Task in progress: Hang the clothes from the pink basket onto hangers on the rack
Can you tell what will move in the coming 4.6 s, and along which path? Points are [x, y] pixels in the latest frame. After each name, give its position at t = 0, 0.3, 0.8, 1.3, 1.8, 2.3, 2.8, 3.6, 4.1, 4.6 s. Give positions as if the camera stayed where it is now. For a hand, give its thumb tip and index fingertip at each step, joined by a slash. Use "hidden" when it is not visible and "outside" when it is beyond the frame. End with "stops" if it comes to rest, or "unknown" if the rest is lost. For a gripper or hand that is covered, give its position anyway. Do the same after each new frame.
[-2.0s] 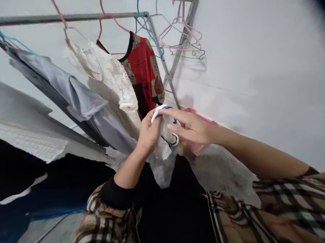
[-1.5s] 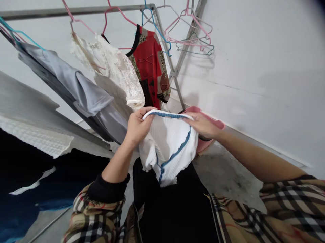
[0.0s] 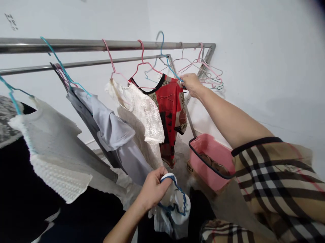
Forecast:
white top with blue trim: [175, 202] [178, 201] [181, 200] [176, 179] [176, 180] [178, 182] [189, 188] [192, 191] [195, 197] [193, 191]
blue hanger: [164, 66] [169, 63] [199, 108] [238, 174] [221, 186] [215, 179] [215, 163] [196, 173] [203, 184] [192, 174]
left hand: [173, 178]/[166, 182] [179, 173]/[171, 179] [186, 168]/[179, 174] [183, 155]/[179, 157] [176, 152]/[173, 151] [185, 162]/[185, 162] [187, 164]/[188, 158] [174, 176]/[175, 170] [170, 182]/[174, 176] [172, 178]/[174, 174]
right hand: [179, 76]/[178, 78] [198, 72]/[196, 75] [211, 115]/[213, 119] [247, 207]/[247, 205] [270, 216]/[261, 214] [252, 207]/[248, 207] [248, 186]/[251, 183] [229, 189]/[226, 187] [243, 190]/[236, 184] [252, 180]/[247, 175]

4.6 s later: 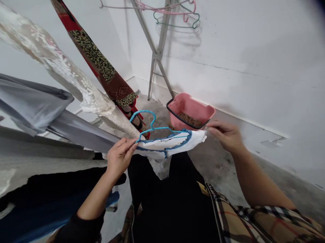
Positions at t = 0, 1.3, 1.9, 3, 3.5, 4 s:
white top with blue trim: [167, 146] [185, 141] [199, 114] hidden [113, 37] [113, 37]
blue hanger: [161, 135] [185, 119] [193, 71] hidden outside outside
pale pink hanger: [124, 5] [124, 5] [124, 5] [124, 5] [124, 5] outside
left hand: [136, 145]/[139, 140] [124, 138]/[126, 136] [128, 148]/[129, 142] [137, 154]/[140, 150] [132, 153]/[134, 150] [132, 155]/[135, 151]
right hand: [208, 128]/[205, 125] [235, 127]/[232, 129] [251, 84]/[246, 90] unknown

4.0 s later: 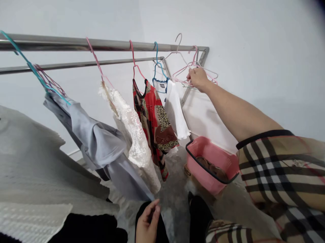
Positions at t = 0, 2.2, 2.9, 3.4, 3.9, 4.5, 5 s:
pale pink hanger: [179, 62] hidden hidden [213, 187] [211, 164] [182, 143] [177, 133]
beige garment: [212, 169] [209, 165] [210, 149] [210, 125] [192, 138] [191, 151] [191, 144]
right hand: [187, 67]/[186, 78] [197, 160]/[197, 159] unknown

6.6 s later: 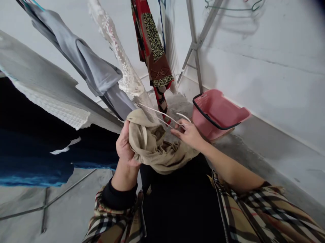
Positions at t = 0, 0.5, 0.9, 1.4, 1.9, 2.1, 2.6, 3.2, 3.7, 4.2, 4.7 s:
pale pink hanger: [165, 118] [196, 101] [202, 115] [215, 138] [186, 136] [186, 132] [190, 118] [179, 126] [175, 116] [176, 130] [167, 129]
beige garment: [158, 145] [174, 137] [179, 140] [167, 142] [173, 144] [178, 141] [170, 137] [176, 138] [174, 137] [177, 139] [173, 140]
left hand: [128, 119]/[136, 117] [147, 127]/[144, 122] [160, 133]/[160, 128] [156, 122]/[159, 124] [180, 136]/[183, 136] [167, 132]/[174, 121] [163, 125]/[166, 118] [152, 129]/[149, 124] [146, 125]/[142, 121] [153, 139]/[155, 131] [150, 135]/[151, 131]
right hand: [171, 131]/[174, 131] [202, 113]/[205, 111] [210, 122]/[212, 119] [236, 132]/[230, 138] [188, 135]/[196, 145] [193, 127]/[190, 136] [183, 137]/[188, 135] [208, 127]/[206, 124] [217, 119]/[215, 116] [213, 121]/[213, 116] [214, 127]/[210, 118]

